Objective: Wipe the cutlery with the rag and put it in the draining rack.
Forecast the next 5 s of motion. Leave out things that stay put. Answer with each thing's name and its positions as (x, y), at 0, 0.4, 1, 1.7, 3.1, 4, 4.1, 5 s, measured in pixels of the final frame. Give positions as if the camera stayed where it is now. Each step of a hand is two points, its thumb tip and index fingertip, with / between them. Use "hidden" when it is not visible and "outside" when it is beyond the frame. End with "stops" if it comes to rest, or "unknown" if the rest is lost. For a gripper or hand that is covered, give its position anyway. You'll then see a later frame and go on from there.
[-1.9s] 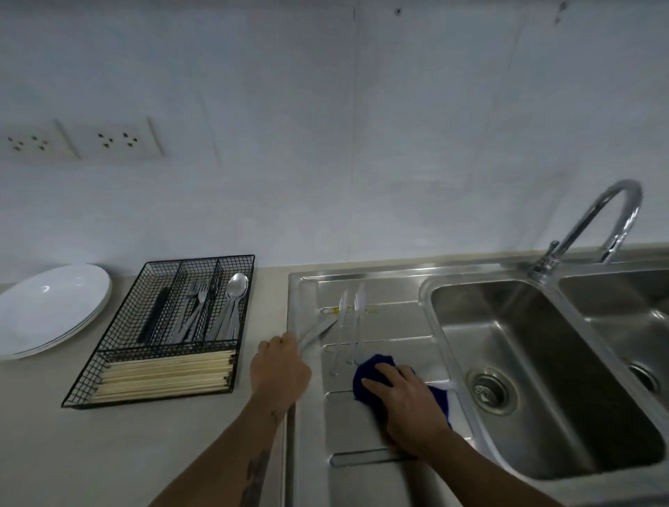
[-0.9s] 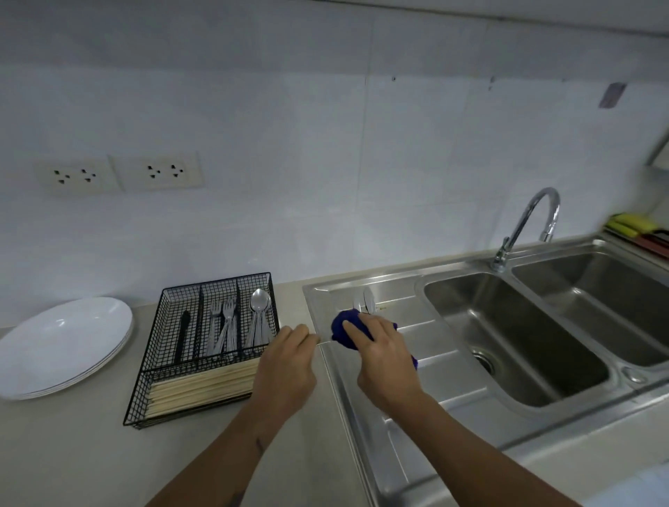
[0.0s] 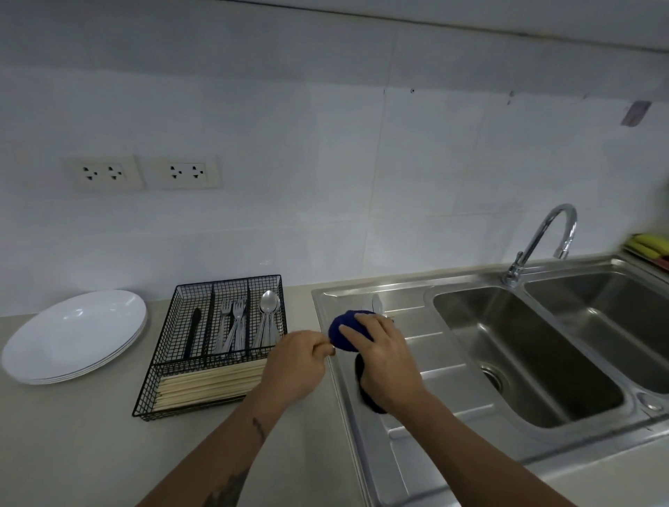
dark blue rag: (355, 345) (377, 350) (347, 327) (340, 354) (332, 375) (425, 376) (435, 377) (436, 369)
silver table knife: (332, 344) (324, 336) (302, 313) (279, 311) (201, 326) stops
left hand: (329, 343)/(332, 354) (326, 341)/(331, 343) (322, 313)/(321, 310) (281, 310)/(295, 317) (191, 331)/(203, 335) (373, 346)/(370, 351) (376, 345)/(369, 344) (360, 334)/(361, 341)
right hand: (369, 370)/(348, 331) (391, 326)/(375, 292) (356, 352)/(342, 313) (347, 357)/(328, 320) (341, 369)/(323, 340) (433, 362)/(413, 333) (443, 360)/(421, 334) (437, 351)/(417, 327)

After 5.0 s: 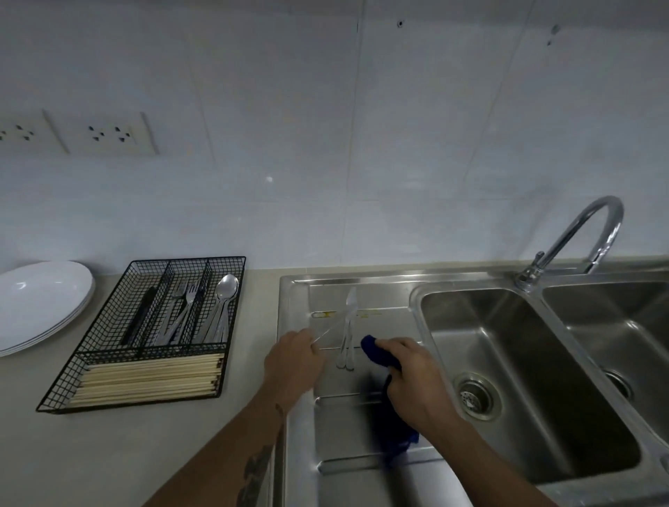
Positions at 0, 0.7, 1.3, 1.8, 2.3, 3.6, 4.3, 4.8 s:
dark blue rag: (389, 399) (291, 372) (280, 380) (319, 374) (257, 380) (213, 337) (237, 392) (249, 394)
silver table knife: (319, 337) (264, 353) (249, 358) (244, 362) (227, 321) (193, 306) (157, 306) (136, 306)
left hand: (312, 340)/(312, 349) (250, 356)/(253, 362) (223, 359)/(232, 372) (228, 365)/(233, 375) (235, 336)/(233, 334) (193, 306)/(204, 320) unknown
right hand: (395, 376)/(377, 343) (310, 391)/(292, 346) (298, 396)/(286, 345) (326, 375)/(318, 330) (267, 362)/(245, 315) (229, 377)/(209, 327) (252, 365)/(228, 340) (267, 368)/(243, 342)

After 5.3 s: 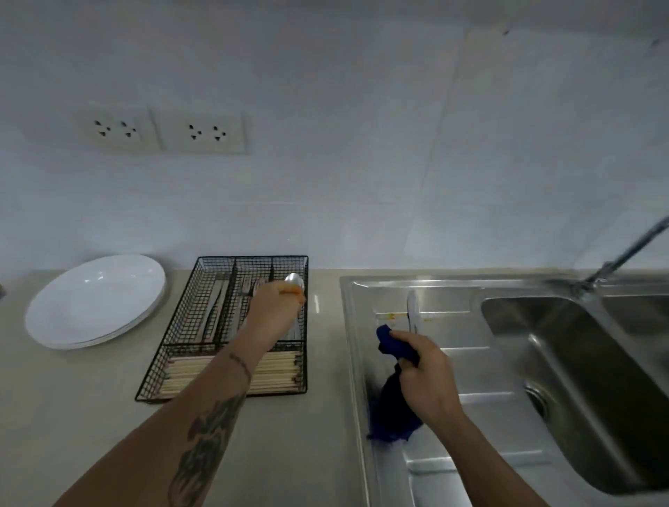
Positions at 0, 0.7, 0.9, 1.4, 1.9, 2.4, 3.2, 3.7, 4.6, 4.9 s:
dark blue rag: (393, 392) (516, 422) (521, 421) (516, 423) (464, 398) (364, 331) (368, 336) (381, 350) (334, 373) (338, 372)
silver table knife: (412, 319) (412, 319) (419, 325) (409, 331) (389, 339) (327, 336) (317, 349) (301, 338) (284, 301) (288, 309)
left hand: (298, 294)/(307, 293) (423, 348)/(420, 340) (423, 350)/(409, 333) (410, 351)/(394, 337) (383, 348)/(384, 334) (298, 355)/(315, 344) (301, 347)/(309, 358) (291, 349)/(302, 353) (292, 302)/(295, 302) (295, 312)/(298, 317)
right hand: (406, 363)/(390, 333) (516, 393)/(498, 363) (520, 394)/(503, 363) (512, 395)/(495, 364) (466, 366)/(449, 335) (372, 381)/(359, 329) (377, 386)/(364, 334) (395, 338)/(376, 296) (355, 377)/(339, 330) (353, 350)/(335, 308)

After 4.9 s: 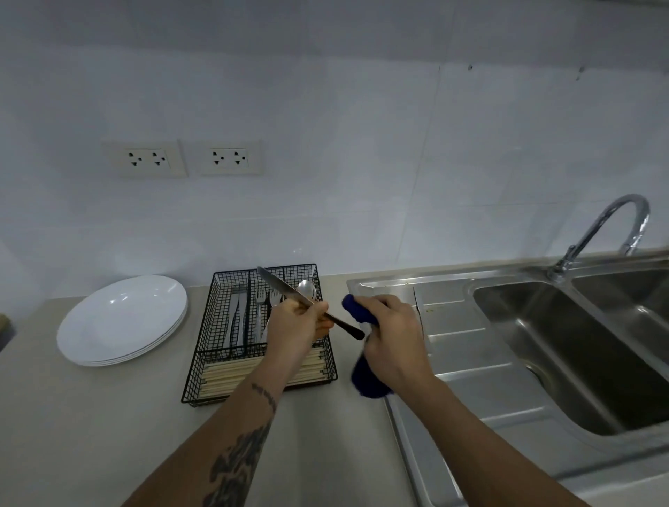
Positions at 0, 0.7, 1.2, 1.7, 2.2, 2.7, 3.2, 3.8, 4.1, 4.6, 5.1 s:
dark blue rag: (366, 350) (332, 376) (344, 373) (362, 370) (444, 365) (492, 376) (491, 378) (423, 312) (400, 313) (388, 307) (373, 352)
silver table knife: (311, 305) (278, 309) (226, 309) (228, 309) (235, 318) stops
silver table knife: (418, 314) (418, 314) (418, 314) (418, 314) (418, 314) (418, 314) (416, 322) (399, 323) (369, 324) (344, 327) (349, 337)
left hand: (322, 304)/(324, 309) (274, 303)/(287, 313) (217, 315)/(225, 315) (228, 326)/(227, 330) (380, 315)/(385, 311) (433, 336)/(427, 327) (428, 341)/(415, 329) (394, 328)/(398, 327) (353, 326)/(359, 327) (326, 328)/(340, 325) (348, 333)/(351, 339)
right hand: (376, 330)/(356, 296) (347, 353)/(322, 328) (349, 346)/(324, 326) (374, 345)/(353, 323) (455, 343)/(439, 319) (499, 355)/(480, 330) (495, 356)/(476, 332) (437, 344)/(423, 309) (413, 355)/(398, 311) (406, 331)/(387, 292) (388, 362)/(370, 323)

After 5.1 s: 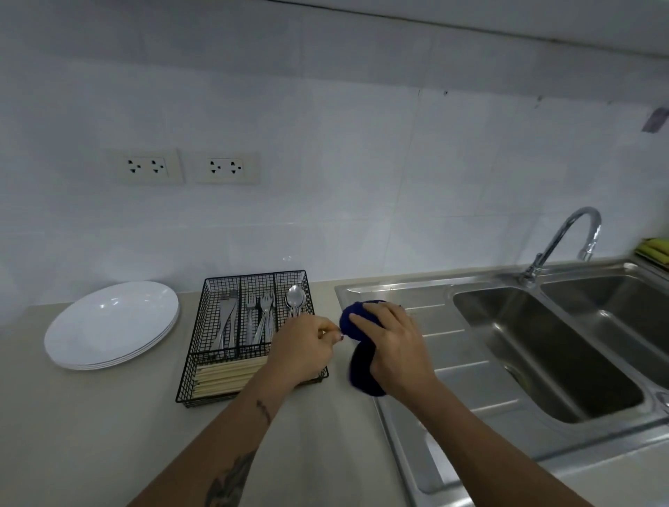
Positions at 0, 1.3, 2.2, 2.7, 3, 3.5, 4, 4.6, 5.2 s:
dark blue rag: (362, 347) (389, 371) (335, 371) (342, 376) (345, 373) (341, 374) (352, 370) (441, 382) (527, 337)
silver table knife: (340, 335) (324, 310) (290, 318) (226, 304) (221, 306) (225, 321) (219, 321) stops
left hand: (339, 330)/(342, 336) (333, 306)/(338, 310) (293, 314)/(303, 323) (223, 304)/(232, 309) (221, 309)/(223, 311) (222, 330)/(222, 324) (275, 310)/(286, 302) (430, 350)/(439, 333) (503, 318)/(527, 308)
right hand: (376, 356)/(359, 320) (406, 358)/(384, 331) (350, 373)/(331, 340) (353, 349)/(327, 330) (354, 350)/(328, 331) (348, 351)/(325, 332) (359, 352)/(344, 325) (440, 382)/(460, 333) (534, 328)/(527, 314)

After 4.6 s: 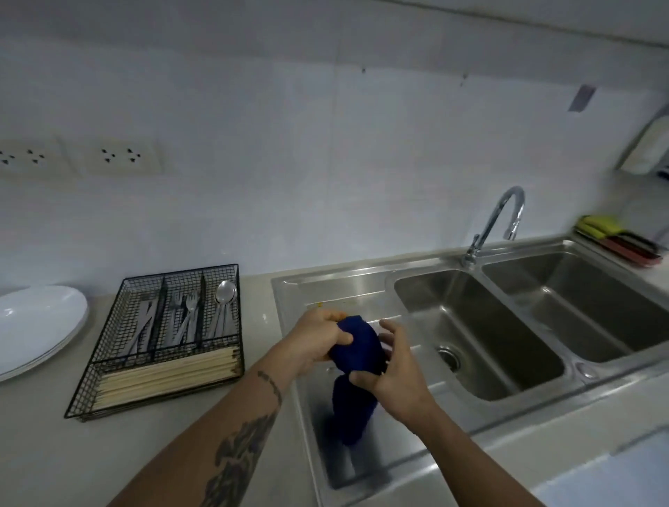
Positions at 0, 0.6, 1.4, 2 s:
dark blue rag: (355, 374) (443, 322) (435, 391) (441, 409)
left hand: (348, 342)/(357, 324) (420, 305)/(440, 294) (419, 393)/(417, 374) (422, 400)/(424, 389)
right hand: (351, 375)/(376, 323) (451, 313)/(444, 299) (453, 391)/(437, 354) (461, 427)/(442, 386)

